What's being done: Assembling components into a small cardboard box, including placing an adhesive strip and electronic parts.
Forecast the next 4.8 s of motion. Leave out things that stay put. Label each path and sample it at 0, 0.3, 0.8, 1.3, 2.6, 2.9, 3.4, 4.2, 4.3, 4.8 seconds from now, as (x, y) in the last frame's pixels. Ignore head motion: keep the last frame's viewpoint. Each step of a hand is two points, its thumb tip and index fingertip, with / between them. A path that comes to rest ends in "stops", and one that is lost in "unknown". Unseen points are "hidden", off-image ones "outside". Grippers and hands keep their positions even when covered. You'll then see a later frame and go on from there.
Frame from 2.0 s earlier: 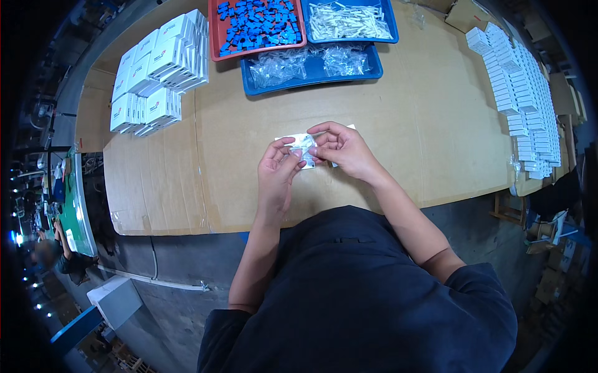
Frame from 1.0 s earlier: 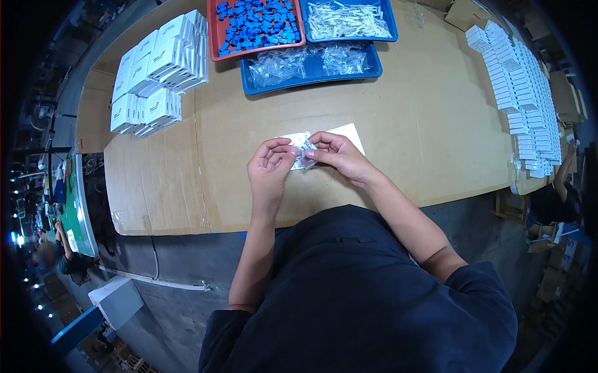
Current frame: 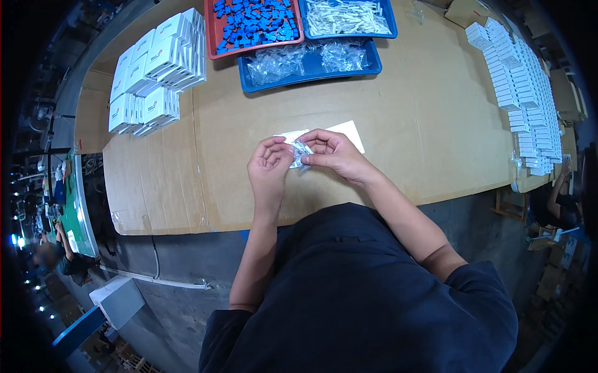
left hand: (288, 149)/(282, 142) (286, 148)/(280, 140) (285, 151)/(277, 139) (292, 156)/(292, 146) (287, 158)/(286, 149) (286, 158)/(285, 151) (294, 173)/(288, 159) (298, 168)/(292, 153) (299, 170)/(293, 153) (301, 171)/(278, 137)
right hand: (305, 157)/(298, 144) (306, 155)/(299, 142) (305, 151)/(300, 137) (313, 148)/(308, 141) (314, 152)/(309, 151) (311, 158)/(310, 154) (310, 162)/(310, 158) (316, 154)/(310, 149) (317, 152)/(311, 147) (327, 111)/(319, 106)

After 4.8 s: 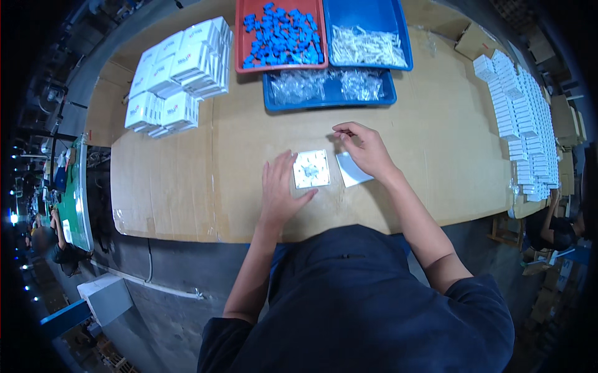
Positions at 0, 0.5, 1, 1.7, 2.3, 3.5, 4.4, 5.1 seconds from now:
small blue connector: hidden hidden hidden (364, 20) (395, 67) (323, 155) (301, 171) (299, 167)
right hand: (345, 136)/(337, 130) (303, 29)/(304, 26) (268, 8)/(278, 5) (359, 35)/(371, 28) (384, 82)/(399, 81) (323, 162)/(322, 144) (306, 176)/(303, 165) (311, 181)/(306, 163)

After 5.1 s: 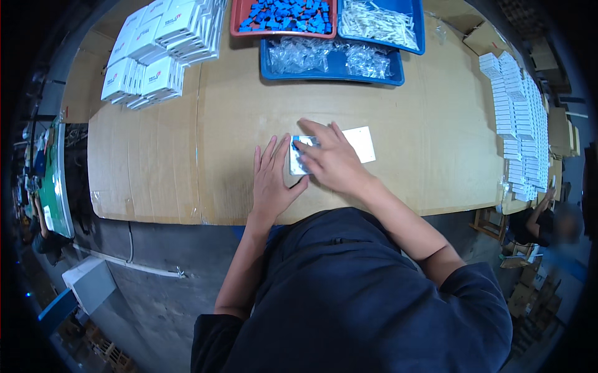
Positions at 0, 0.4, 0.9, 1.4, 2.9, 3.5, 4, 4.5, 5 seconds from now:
small clear plastic parts bag: (307, 152) (305, 150) (303, 151) (285, 159) (327, 170) stops
white square box base: (305, 155) (309, 147) (305, 150) (287, 160) (331, 170) (327, 171) stops
white square lid with logo: (358, 145) (356, 146) (353, 135) (353, 142) (338, 144) (324, 156) stops
small blue connector: (296, 143) (309, 129) (305, 131) (307, 163) (344, 177) (340, 177) stops
left hand: (304, 175)/(288, 138) (305, 172)/(288, 136) (300, 172)/(287, 135) (258, 154)/(284, 132) (305, 148)/(339, 147) (296, 150)/(330, 144) (303, 149)/(333, 144) stops
right hand: (308, 158)/(304, 139) (364, 168)/(355, 145) (360, 147)/(354, 136) (355, 139)/(357, 121) (343, 136)/(320, 132) (322, 160)/(310, 150) (321, 155)/(309, 151) (317, 153)/(312, 160) (321, 158)/(309, 155)

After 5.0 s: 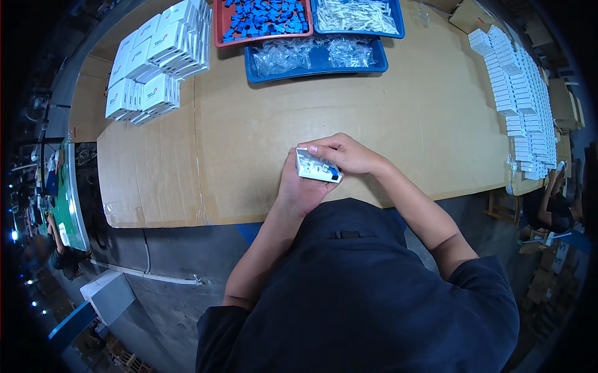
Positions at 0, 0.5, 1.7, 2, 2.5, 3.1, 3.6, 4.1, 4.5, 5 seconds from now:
white square box base: (318, 167) (309, 177) (311, 189) (313, 192) (319, 158) (319, 161) (307, 144) (322, 142) (321, 157) (321, 160)
white square lid with logo: (314, 152) (323, 174) (327, 184) (326, 185) (323, 172) (323, 175) (308, 149) (322, 155) (324, 169) (323, 169)
left hand: (294, 148)/(322, 142) (291, 150)/(325, 145) (279, 164)/(326, 145) (285, 167)/(322, 145) (313, 169)/(317, 142) (320, 172)/(319, 150) (282, 147)/(285, 130) (311, 164)/(304, 136) (321, 178)/(313, 148) (321, 178)/(314, 150)
right hand: (309, 152)/(300, 151) (322, 200)/(309, 156) (334, 219)/(310, 171) (331, 219)/(309, 172) (341, 158)/(335, 127) (341, 158)/(334, 144) (327, 160)/(327, 137) (337, 162)/(333, 130) (339, 171)/(333, 145) (337, 173)/(333, 148)

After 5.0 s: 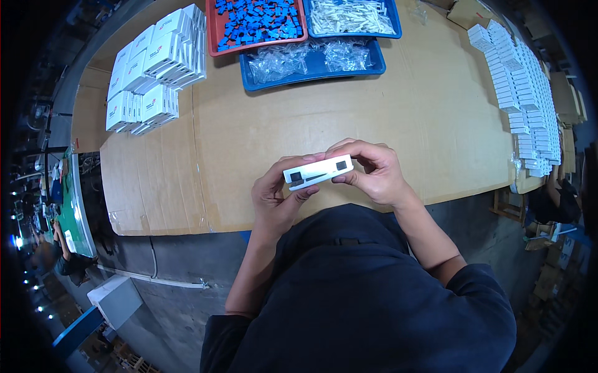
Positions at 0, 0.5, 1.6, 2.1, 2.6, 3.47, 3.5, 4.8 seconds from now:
white square box base: (318, 170) (317, 168) (319, 171) (315, 168) (319, 151) (315, 150) (315, 151) (314, 144)
white square lid with logo: (320, 179) (319, 178) (320, 178) (316, 175) (321, 164) (322, 161) (321, 161) (314, 150)
left hand: (318, 187)/(310, 160) (316, 186)/(309, 161) (320, 187)/(312, 163) (316, 182)/(307, 161) (312, 171)/(301, 151) (316, 163)/(310, 151) (315, 164)/(310, 151) (304, 158)/(301, 146)
right hand: (334, 182)/(329, 158) (332, 183)/(328, 159) (331, 182)/(329, 163) (327, 183)/(323, 159) (329, 170)/(327, 144) (329, 161)/(328, 136) (329, 162)/(328, 139) (327, 161)/(324, 139)

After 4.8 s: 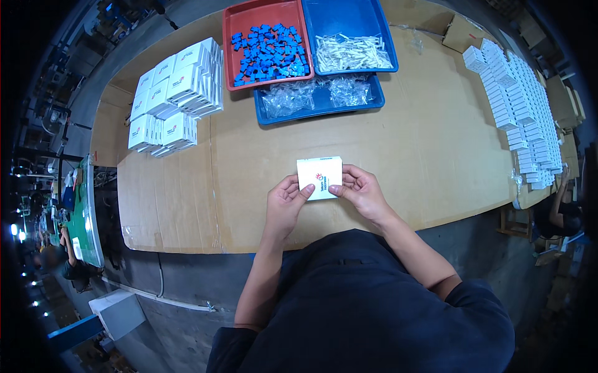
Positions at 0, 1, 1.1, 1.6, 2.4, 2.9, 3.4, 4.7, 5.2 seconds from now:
white square box base: (320, 174) (328, 166) (333, 161) (442, 126) (523, 133) (525, 130) (525, 125) hidden hidden
white square lid with logo: (320, 179) (322, 166) (329, 160) (441, 123) (524, 131) (525, 128) (526, 123) hidden hidden
left hand: (311, 186)/(309, 176) (327, 194)/(315, 176) (327, 196)/(317, 182) (480, 272)/(463, 303) (580, 211)/(566, 254) (369, 194)/(366, 190) (335, 197)/(334, 185) (234, 182)/(228, 175) (180, 194)/(171, 189)
right hand: (332, 189)/(329, 169) (323, 192)/(340, 140) (329, 188)/(341, 139) (426, 133)/(453, 121) (513, 124)/(530, 137) (517, 120)/(528, 130) (515, 120)/(522, 127) (356, 174)/(352, 172) (212, 49)/(211, 49)

